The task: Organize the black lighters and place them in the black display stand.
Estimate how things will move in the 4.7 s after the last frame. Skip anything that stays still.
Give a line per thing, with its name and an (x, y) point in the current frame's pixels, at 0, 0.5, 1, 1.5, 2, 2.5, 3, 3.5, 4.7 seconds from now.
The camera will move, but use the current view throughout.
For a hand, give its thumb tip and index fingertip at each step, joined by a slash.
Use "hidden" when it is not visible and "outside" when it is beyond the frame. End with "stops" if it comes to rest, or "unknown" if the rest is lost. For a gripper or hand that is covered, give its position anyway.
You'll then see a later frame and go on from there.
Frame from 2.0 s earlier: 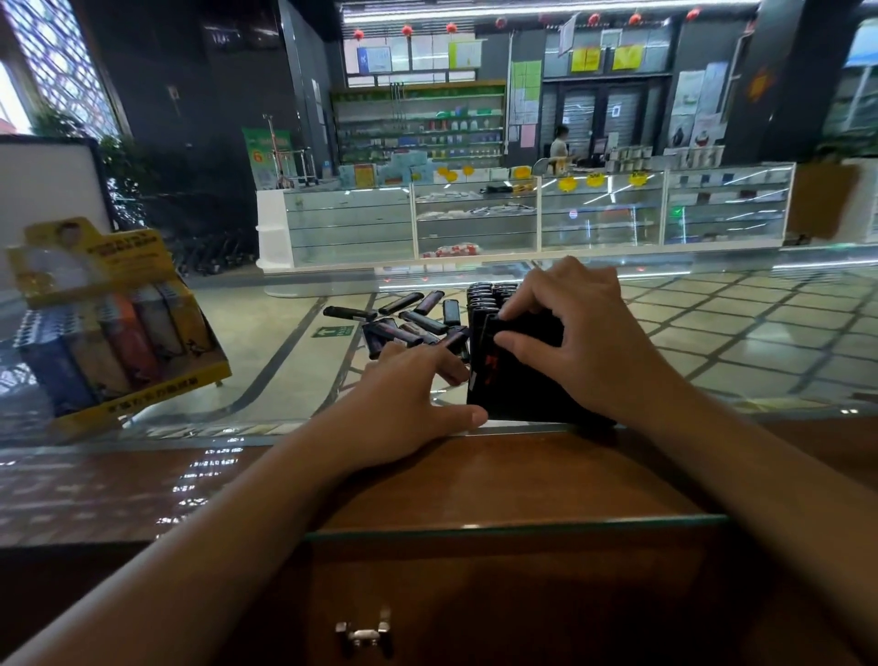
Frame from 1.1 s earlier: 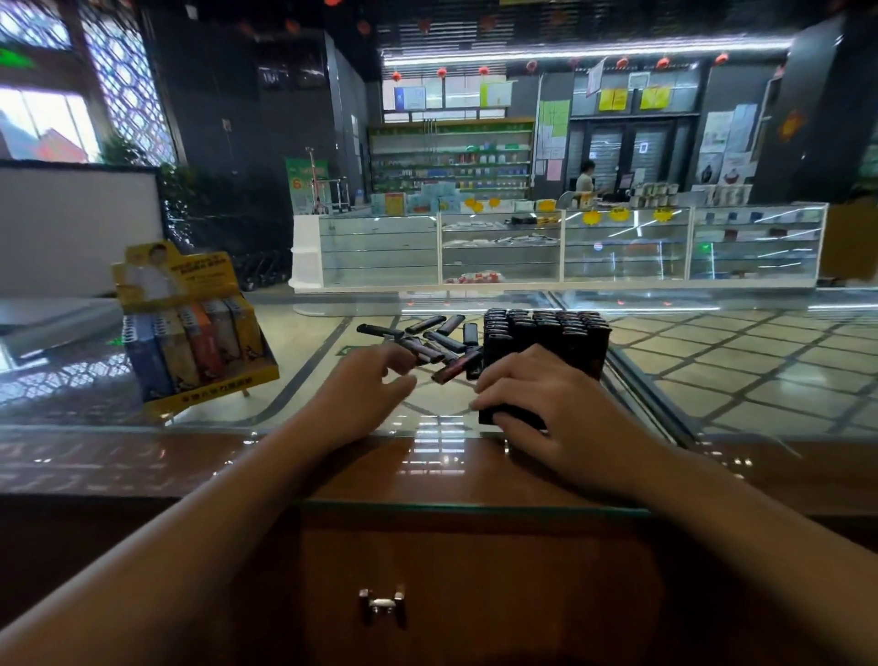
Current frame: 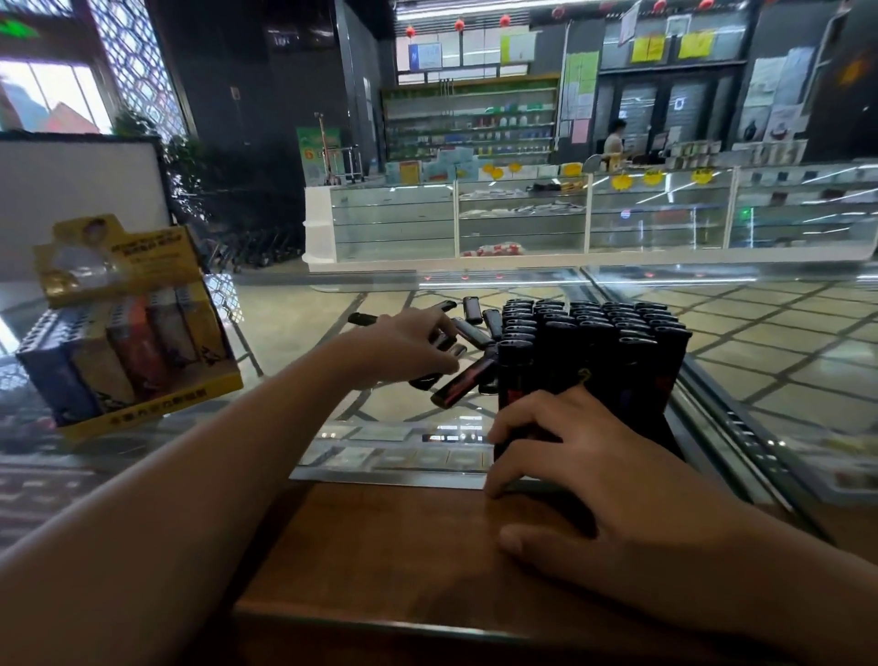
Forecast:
black lighter with purple lettering: hidden hidden hidden (527, 257) (535, 261) (553, 264) (564, 259) (653, 370) hidden
black lighter with yellow lettering: hidden hidden hidden (496, 228) (471, 233) (481, 257) (477, 252) (453, 394) (454, 243)
left hand: (461, 371)/(456, 343) (437, 370)/(444, 312) (438, 351)/(451, 300) (536, 239)/(529, 178) (495, 235)/(503, 182) (547, 278)/(539, 243) (520, 266)/(525, 243) (508, 441)/(496, 406) (489, 203)/(500, 167)
right hand: (488, 547)/(469, 491) (489, 518)/(470, 477) (505, 477)/(477, 454) (516, 223)/(514, 199) (541, 220)/(534, 201) (565, 220)/(574, 183) (575, 210)/(579, 191) (658, 322)/(667, 296) (484, 251)/(486, 203)

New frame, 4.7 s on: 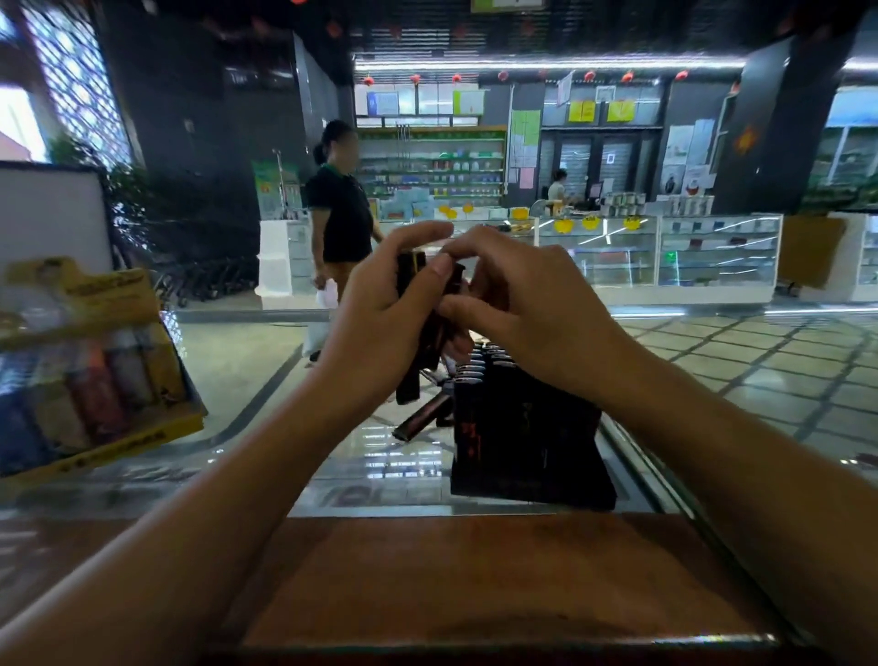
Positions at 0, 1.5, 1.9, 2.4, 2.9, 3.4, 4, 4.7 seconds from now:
black lighter with red lettering: (442, 319) (496, 335) (486, 422) (470, 438) stops
black lighter with yellow lettering: (413, 295) hidden hidden hidden (414, 512) (490, 488) (515, 462) (473, 490)
black lighter with red lettering: (410, 373) (323, 447) hidden hidden hidden hidden hidden (367, 641)
left hand: (442, 264)/(451, 234) (420, 382)/(429, 376) (459, 479)/(459, 441) (446, 453)/(440, 441) (436, 417)/(475, 409) (497, 493)/(517, 494) (501, 514)/(519, 510) (470, 460)/(468, 505)
right hand: (438, 302)/(440, 262) (497, 311)/(512, 285) (478, 399)/(498, 367) (477, 409)/(473, 380) (479, 469)/(490, 396) (517, 438)/(521, 445) (530, 439)/(517, 392) (482, 498)/(479, 452)

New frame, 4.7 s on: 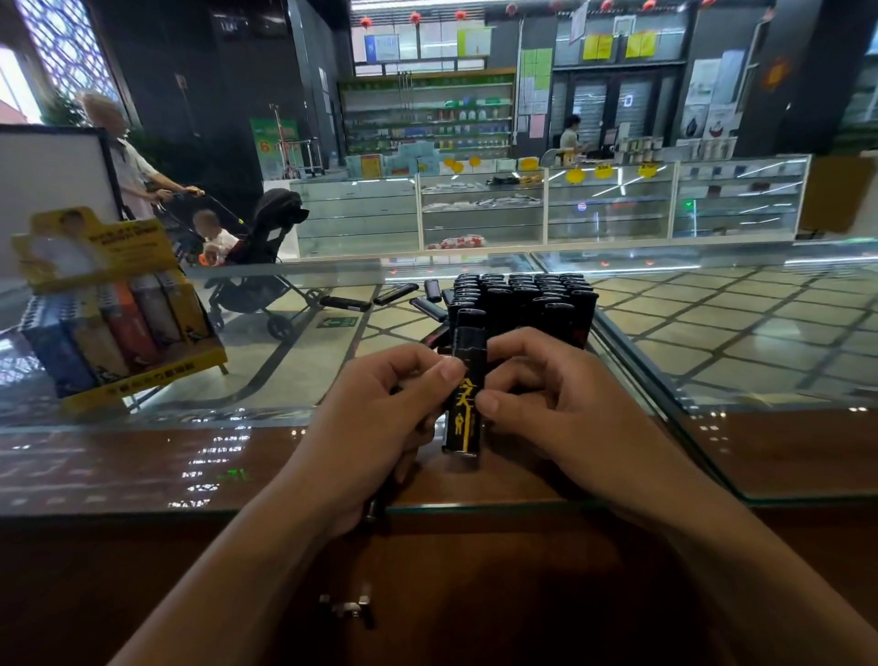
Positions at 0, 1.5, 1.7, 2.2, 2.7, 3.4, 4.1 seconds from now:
black lighter with yellow lettering: (465, 391) (528, 350) (520, 345) stops
black lighter with red lettering: (376, 501) (416, 349) (375, 358) (448, 337) (460, 313) (478, 351) (467, 365)
left hand: (461, 363)/(459, 399) (459, 348)/(455, 334) (389, 236)/(438, 259) (437, 277)/(448, 226) (454, 315)/(467, 320) (444, 406)/(433, 365) (407, 338)/(407, 319)
right hand: (473, 397)/(470, 358) (514, 327)/(513, 266) (521, 282)/(515, 259) (445, 364)/(467, 253) (482, 327)/(483, 297) (474, 339)/(484, 299) (489, 345)/(480, 328)

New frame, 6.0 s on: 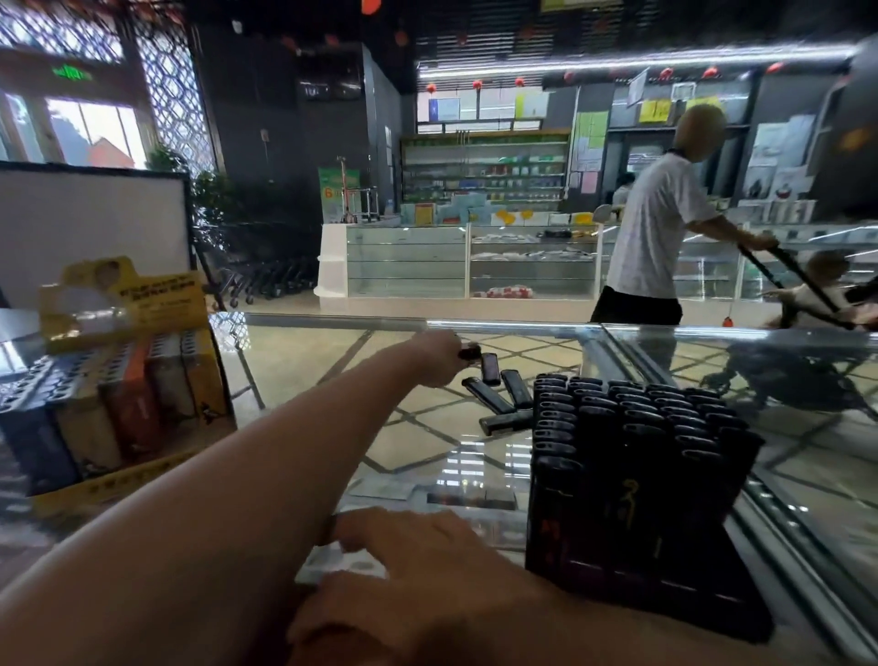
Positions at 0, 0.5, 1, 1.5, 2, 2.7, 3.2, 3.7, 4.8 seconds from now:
black lighter with yellow lettering: (468, 353) (460, 349) (489, 342) (546, 368) (679, 410) (709, 376) (699, 449) (652, 502) (645, 515)
black lighter with green lettering: hidden hidden (456, 307) (509, 330) (496, 402) (485, 396) (495, 407) (499, 413) (491, 388)
black lighter with red lettering: hidden hidden (427, 312) (476, 337) (479, 405) (470, 398) (479, 409) (482, 415) (470, 388)
left hand: (465, 358)/(452, 362) (448, 360)/(440, 369) (479, 322)/(505, 332) (524, 348)/(545, 344) (509, 417)/(527, 416) (509, 414)/(522, 410) (514, 422)/(525, 433) (510, 430)/(526, 438) (508, 393)/(511, 395)
right hand: (310, 594)/(297, 553) (338, 607)/(327, 573) (574, 302)/(564, 297) (547, 332)/(552, 305) (667, 368)/(696, 333) (748, 381)/(739, 333) (692, 392)/(708, 358) (631, 452)/(650, 428) (649, 424)/(717, 397)

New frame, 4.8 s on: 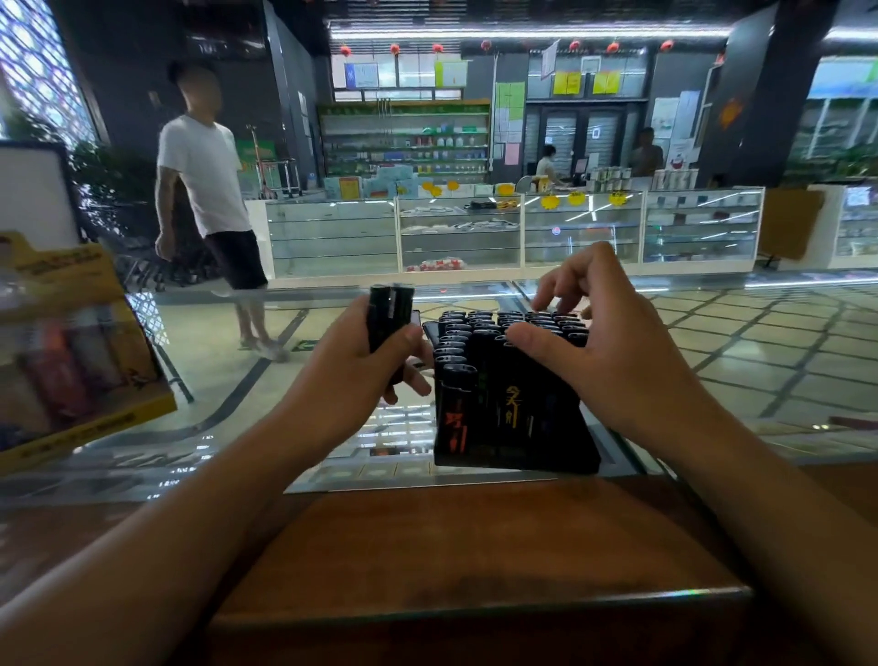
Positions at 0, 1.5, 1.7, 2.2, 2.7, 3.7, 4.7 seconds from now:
black lighter with green lettering: (399, 323) (383, 266) (390, 286) (423, 306) (441, 308) (485, 378) hidden
black lighter with red lettering: (380, 323) (309, 256) (320, 267) (357, 292) (382, 314) (370, 325) (406, 301)
left hand: (413, 326)/(416, 327) (389, 271)/(396, 267) (389, 271)/(407, 277) (425, 315)/(425, 318) (434, 301)/(427, 344) (407, 327)/(405, 351) (448, 341)/(432, 260)
right hand: (508, 329)/(553, 304) (409, 313)/(426, 304) (407, 315)/(421, 306) (425, 277)/(420, 255) (433, 256)/(441, 244) (476, 350)/(480, 329) (415, 279)/(419, 229)

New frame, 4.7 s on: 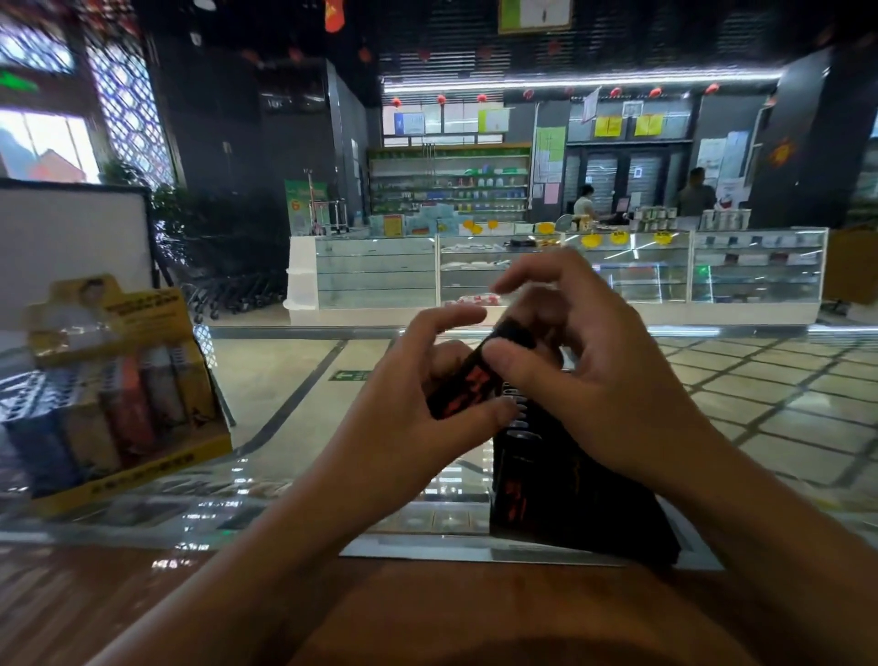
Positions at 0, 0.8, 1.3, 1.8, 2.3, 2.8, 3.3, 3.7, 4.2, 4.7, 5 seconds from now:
black lighter with red lettering: (479, 372) (516, 343) (587, 332) (703, 401) (660, 459) (648, 454) hidden hidden hidden hidden hidden
bunch of black lighters: (474, 397) (474, 397) (474, 397) (474, 397) (474, 397) (474, 397) (478, 387) (468, 389) (442, 379) (442, 358) (459, 356)
left hand: (513, 407)/(500, 323) (490, 381)/(525, 340) (514, 473)/(468, 338) (552, 549)/(524, 388) (546, 554)/(533, 437) (463, 445)/(458, 385) (511, 421)/(505, 382) (486, 409)/(478, 403) (443, 403)/(422, 370) (436, 375)/(431, 368) (464, 374)/(447, 373)
right hand: (486, 346)/(492, 297) (508, 348)/(533, 293) (584, 309)/(612, 268) (685, 375)/(713, 344) (637, 441)/(646, 409) (627, 402)/(612, 367) (541, 416)/(513, 375) (543, 424)/(518, 379) (545, 418)/(520, 383) (549, 411)/(521, 380) (529, 438)/(522, 370)

